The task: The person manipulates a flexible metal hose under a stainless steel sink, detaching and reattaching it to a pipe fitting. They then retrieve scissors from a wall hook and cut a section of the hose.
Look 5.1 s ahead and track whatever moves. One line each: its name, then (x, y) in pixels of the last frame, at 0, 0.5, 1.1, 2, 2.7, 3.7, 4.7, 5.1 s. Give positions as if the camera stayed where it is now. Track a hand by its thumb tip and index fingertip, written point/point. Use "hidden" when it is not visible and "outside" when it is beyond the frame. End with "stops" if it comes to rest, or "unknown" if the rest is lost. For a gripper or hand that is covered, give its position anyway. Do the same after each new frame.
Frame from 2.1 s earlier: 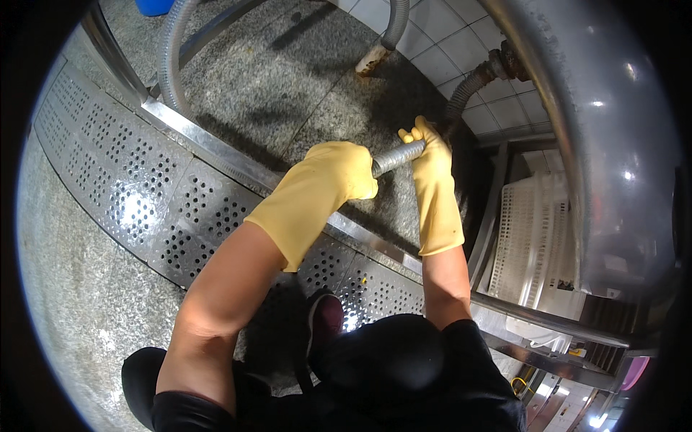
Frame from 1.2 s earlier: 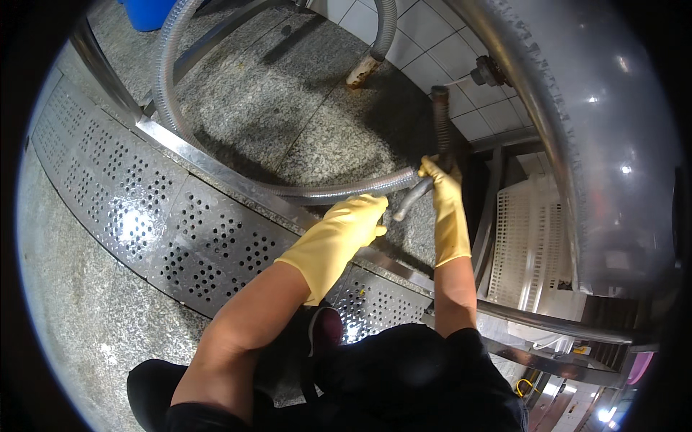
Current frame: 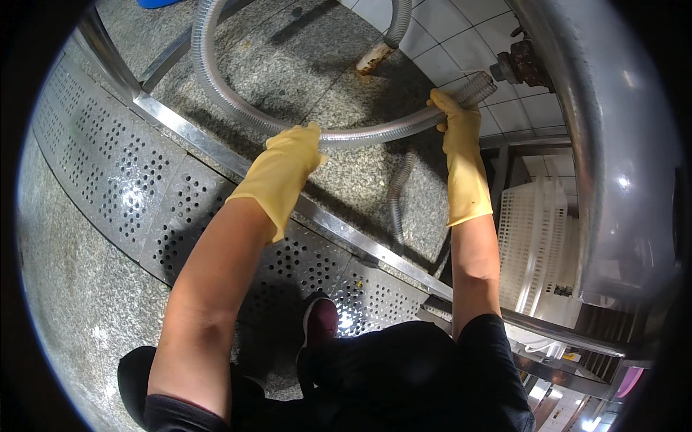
long clear ribbed hose: (222, 95) (223, 95) (207, 97) (232, 85) (241, 78) (246, 66) stops
left hand: (322, 159)/(311, 133) (329, 160)/(317, 142) (331, 161)/(320, 138) (327, 157)/(315, 122) (273, 69)/(263, 87) (260, 53)/(259, 69) stops
right hand: (434, 92)/(445, 93) (432, 88)/(444, 91) (403, 97)/(415, 99) (445, 72)/(454, 74) (448, 76)/(459, 76) (435, 91)/(438, 86) (420, 88)/(425, 85) (421, 90)/(427, 86)

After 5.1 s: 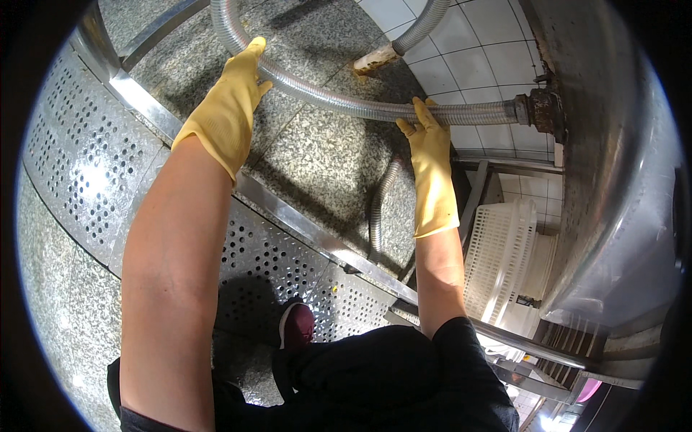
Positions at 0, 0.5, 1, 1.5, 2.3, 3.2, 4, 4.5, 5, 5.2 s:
long clear ribbed hose: (238, 45) (236, 44) (236, 44) (235, 44) (236, 43) (232, 44) (227, 46) (221, 45) (213, 46) (208, 47)
left hand: (261, 38)/(254, 53) (260, 37)/(255, 51) (261, 38)/(256, 50) (260, 39)/(256, 53) (265, 48)/(262, 57) (265, 54)/(260, 67) (259, 54)/(253, 67) (252, 52)/(244, 70) (242, 53)/(230, 70) (236, 54)/(223, 68)
right hand: (421, 104)/(426, 100) (419, 104)/(427, 99) (418, 104)/(427, 99) (403, 112)/(407, 109) (393, 118)/(394, 113) (392, 116)/(394, 113) (394, 118)/(392, 116) (392, 121)/(393, 119) (383, 128)/(377, 130) (374, 134)/(367, 136)

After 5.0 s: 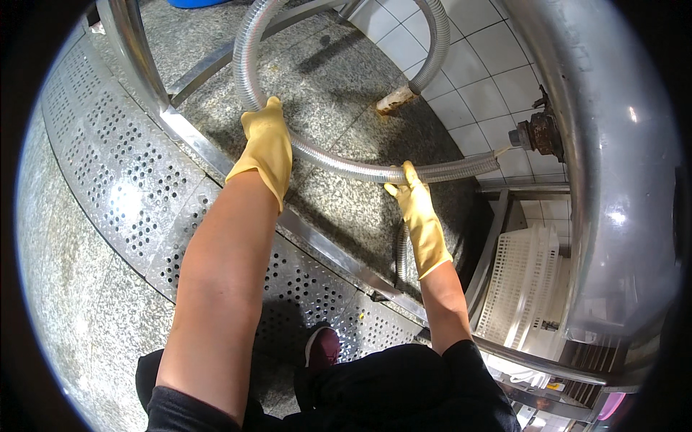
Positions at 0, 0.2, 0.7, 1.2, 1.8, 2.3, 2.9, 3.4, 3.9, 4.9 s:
long clear ribbed hose: (249, 89) (244, 90) (252, 90) (250, 99) (178, 119) (195, 121) (204, 118) (201, 140) (217, 77) (351, 170)
left hand: (275, 97)/(265, 111) (270, 98)/(258, 109) (283, 93)/(270, 102) (286, 76)/(270, 83) (202, 156)/(192, 140) (212, 159)/(204, 147) (208, 173)/(203, 158) (156, 171)/(159, 176) (233, 84)/(206, 43) (346, 245)/(314, 201)
right hand: (406, 165)/(401, 167) (398, 171)/(392, 173) (417, 197)/(412, 194) (455, 239)/(439, 231) (314, 307)/(298, 319) (310, 304)/(305, 297) (272, 211)/(272, 149) (316, 186)/(319, 188) (280, 226)/(286, 198) (290, 230)/(291, 206)

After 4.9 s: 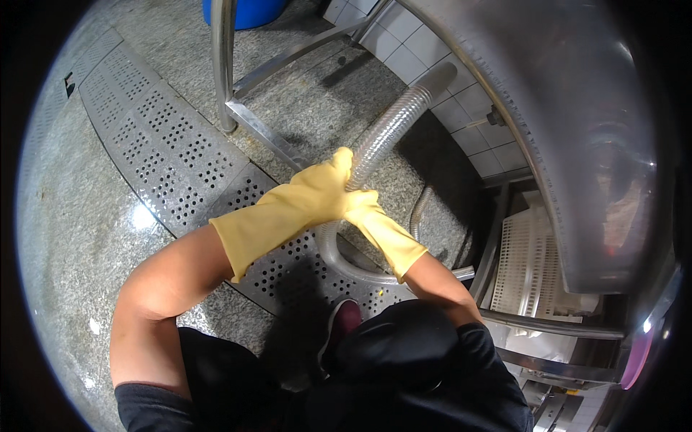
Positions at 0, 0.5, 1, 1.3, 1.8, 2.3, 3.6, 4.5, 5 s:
long clear ribbed hose: (368, 151) (317, 132) (351, 143) (370, 155) (349, 155) (355, 149) (363, 164) stops
short stained ribbed hose: (416, 219) (416, 219) (416, 219) (416, 219) (416, 219) (408, 216) (351, 166) (372, 173) (372, 173)
left hand: (367, 196)/(341, 168) (326, 170)/(312, 158) (354, 200)/(336, 176) (352, 222)/(340, 200) (334, 227)/(327, 217) (329, 234)/(325, 224) (294, 202)/(291, 206) (338, 184)/(329, 148) (280, 241)/(254, 198)
right hand: (321, 200)/(320, 185) (318, 201)/(322, 178) (369, 118)/(347, 108) (348, 131)/(343, 128) (367, 167)/(357, 156) (401, 238)/(411, 233) (353, 172)/(351, 161) (347, 221)/(352, 209) (355, 232)/(372, 229)

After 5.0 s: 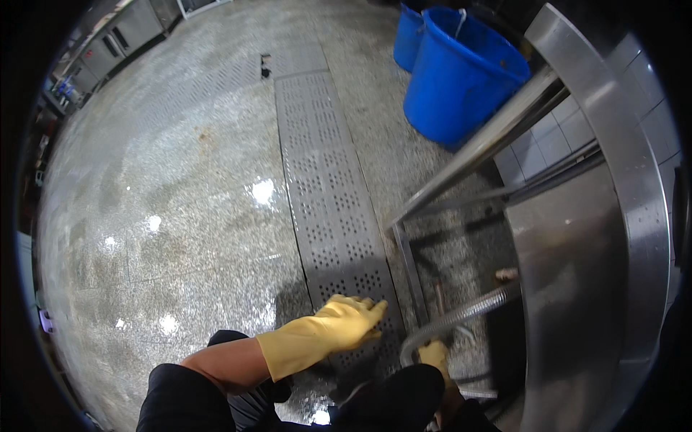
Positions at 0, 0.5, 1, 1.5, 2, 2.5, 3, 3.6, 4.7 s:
left hand: (379, 334)/(379, 301) (295, 327)/(306, 334) unknown
right hand: (418, 339)/(430, 342) (400, 338)/(407, 331) (420, 421)/(402, 408) unknown

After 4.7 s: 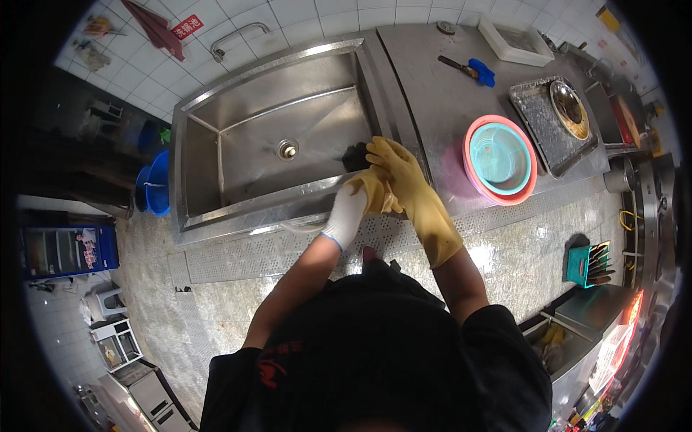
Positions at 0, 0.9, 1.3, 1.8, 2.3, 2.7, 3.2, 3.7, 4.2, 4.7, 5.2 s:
yellow rubber glove: (375, 192) (375, 186) (301, 231) stops
yellow rubber glove: hidden hidden hidden (369, 157) (382, 155) (363, 163) (357, 156) (359, 147) (341, 146) (348, 148) (342, 157)
left hand: (365, 183)/(373, 179) (371, 234)/(374, 236) (422, 221)/(401, 215) (344, 151)/(342, 143) (378, 181)/(365, 160) (353, 182)/(341, 169) (341, 167)/(332, 161) (341, 163)/(329, 155) (325, 146)/(325, 147) (339, 163)/(331, 162) (326, 155)/(326, 154)
right hand: (384, 145)/(378, 141) (417, 158)/(409, 149) (367, 142)/(373, 136) (371, 136)/(363, 135) (359, 153)/(357, 130) (351, 153)/(335, 143) (333, 137)/(332, 140) (358, 143)/(347, 133) (353, 145)/(349, 134) (320, 143)/(323, 153) (309, 175)/(324, 164)

